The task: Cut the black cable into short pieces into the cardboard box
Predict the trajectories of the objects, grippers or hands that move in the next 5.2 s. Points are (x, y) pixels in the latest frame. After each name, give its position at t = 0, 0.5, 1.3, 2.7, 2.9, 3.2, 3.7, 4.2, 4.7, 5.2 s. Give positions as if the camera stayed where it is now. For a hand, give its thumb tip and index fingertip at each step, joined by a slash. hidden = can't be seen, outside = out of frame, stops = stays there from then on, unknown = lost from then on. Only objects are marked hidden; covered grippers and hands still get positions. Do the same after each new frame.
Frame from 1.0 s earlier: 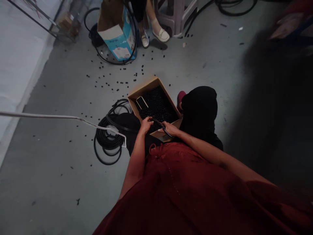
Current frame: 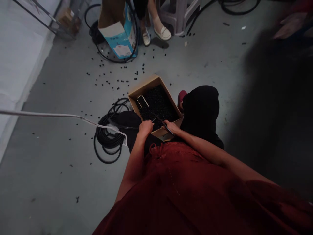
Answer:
left hand: (153, 124)/(151, 125) (155, 123)/(154, 124) (155, 124)/(153, 125) (154, 122)/(154, 120) (154, 122)/(154, 119) (155, 122)/(154, 121) (155, 124)/(154, 124) (154, 122)/(153, 121) (153, 121)/(152, 118) (154, 121)/(153, 118)

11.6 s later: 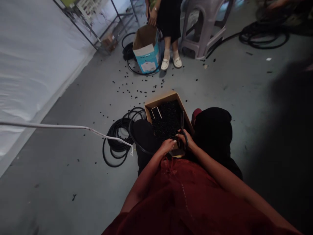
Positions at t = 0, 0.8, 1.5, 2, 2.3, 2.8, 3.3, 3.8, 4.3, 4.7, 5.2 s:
black scissors: (182, 131) (176, 135) (174, 137) (174, 138) (174, 138) (174, 138) (176, 136) (174, 138) (173, 138) (173, 138) hidden
black cable: (156, 152) (150, 150) (150, 149) stops
left hand: (175, 141)/(176, 144) (163, 134)/(164, 133) (164, 132)/(164, 129) (166, 135)/(167, 132) stops
right hand: (176, 135)/(178, 132) (173, 139)/(175, 136) (170, 143)/(173, 138) (170, 143)/(173, 139) (171, 142)/(174, 140) (174, 143)/(176, 142) (173, 138)/(176, 139) (170, 143)/(174, 139) stops

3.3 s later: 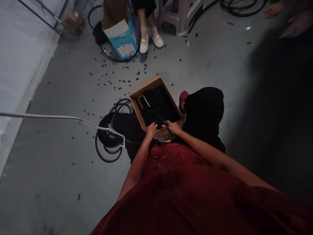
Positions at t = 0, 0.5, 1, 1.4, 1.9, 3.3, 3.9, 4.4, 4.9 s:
right hand: (162, 126)/(166, 125) (160, 131)/(164, 126) stops

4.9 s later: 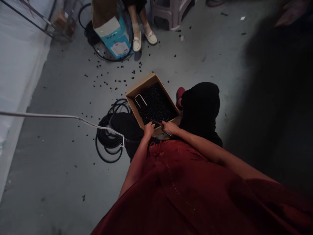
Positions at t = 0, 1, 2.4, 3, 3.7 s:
left hand: (154, 125)/(155, 123) (155, 126)/(156, 123) (150, 118)/(151, 116) (150, 119)/(152, 118) (151, 122)/(152, 121)
right hand: (162, 128)/(163, 126) (159, 123)/(162, 123) (157, 122)/(159, 123) (157, 126)/(156, 125) (157, 127)/(161, 127)

